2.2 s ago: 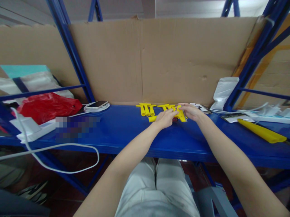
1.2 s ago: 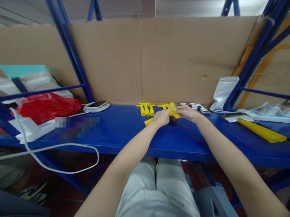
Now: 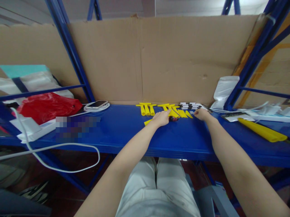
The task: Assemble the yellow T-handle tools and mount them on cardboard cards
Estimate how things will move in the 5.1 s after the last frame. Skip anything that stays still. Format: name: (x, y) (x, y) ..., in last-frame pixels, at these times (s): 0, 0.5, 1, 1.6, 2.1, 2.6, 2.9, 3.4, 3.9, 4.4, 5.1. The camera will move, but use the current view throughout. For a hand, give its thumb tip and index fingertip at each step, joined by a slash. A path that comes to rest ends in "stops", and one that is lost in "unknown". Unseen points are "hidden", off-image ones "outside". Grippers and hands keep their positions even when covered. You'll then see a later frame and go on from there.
yellow T-handle tool: (162, 116) (162, 116) (162, 116) (162, 116) (162, 111) (161, 110) (161, 114) (162, 116) (164, 117) (163, 116) (161, 115)
left hand: (167, 117)/(170, 110) (167, 117)/(171, 110) (168, 117)/(171, 110) (167, 117)/(171, 110) (165, 112)/(168, 103) (166, 106)/(168, 102) (166, 109)/(165, 107) (169, 113)/(168, 110) (171, 114)/(170, 112) (170, 112)/(169, 110) (165, 110)/(163, 107)
right hand: (196, 115)/(193, 117) (196, 115)/(193, 115) (196, 115)/(195, 118) (194, 115)/(193, 117) (196, 115)/(192, 114) (193, 114)/(192, 116) (194, 114)/(192, 116) (183, 107)/(185, 105) (173, 110)/(176, 106) (172, 106)/(176, 106) (170, 120)/(170, 117)

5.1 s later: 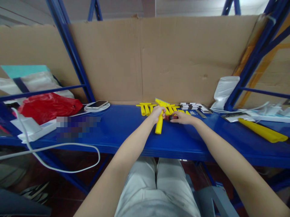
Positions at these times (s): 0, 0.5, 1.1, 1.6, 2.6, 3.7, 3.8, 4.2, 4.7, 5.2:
red and black screwdriver: (170, 118) (170, 109) (186, 104) (191, 102) (190, 102) (187, 101) (187, 100) (187, 101) (186, 101) (185, 99)
right hand: (171, 120)/(170, 117) (173, 104)/(176, 107) (194, 95)/(200, 99) (203, 93)/(206, 97) (200, 92)/(203, 97) unknown

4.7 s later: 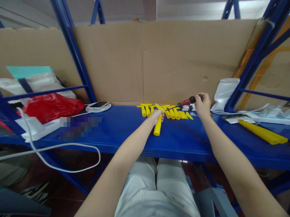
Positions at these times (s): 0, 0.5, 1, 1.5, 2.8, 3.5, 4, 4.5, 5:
right hand: (195, 95)/(197, 95) (194, 91)/(195, 94) (195, 91)/(198, 98) (197, 90)/(197, 97) stops

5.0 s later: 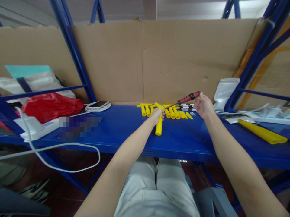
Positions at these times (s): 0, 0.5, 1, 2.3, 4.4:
red and black screwdriver: (186, 99) (187, 102) (186, 99) (187, 101) (185, 107)
right hand: (198, 89)/(200, 97) (202, 88)/(198, 97) (199, 89)/(200, 97) (198, 90)/(200, 98) (191, 96)/(196, 103)

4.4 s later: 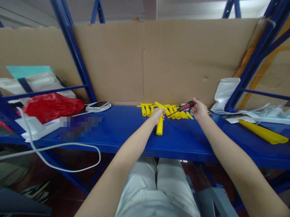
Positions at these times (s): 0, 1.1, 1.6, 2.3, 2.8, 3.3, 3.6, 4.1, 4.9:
yellow T-handle tool: (160, 118) (164, 118) (164, 119) (165, 119) (165, 119) (165, 119) (166, 118) (167, 117) (169, 116)
red and black screwdriver: (185, 107) (173, 118) stops
left hand: (165, 112)/(163, 110) (169, 113)/(168, 108) (169, 117)/(172, 111) (169, 118)/(173, 113) (169, 118)/(172, 112) (170, 117)/(172, 110) (172, 115)/(174, 108) (172, 114)/(175, 105) (168, 118)/(175, 108)
right hand: (191, 96)/(197, 103) (174, 119)/(180, 121) (196, 113)/(192, 111) (195, 117)/(190, 114) (193, 115)/(192, 116) unknown

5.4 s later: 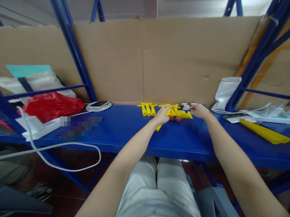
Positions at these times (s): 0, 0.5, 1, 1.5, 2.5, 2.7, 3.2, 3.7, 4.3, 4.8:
left hand: (167, 117)/(173, 106) (166, 117)/(169, 105) (166, 117)/(169, 105) (168, 117)/(171, 105) (169, 118)/(172, 105) (170, 118)/(171, 104) (173, 117)/(174, 103) (174, 119)/(176, 105) (173, 115)/(173, 103) (168, 113)/(164, 104)

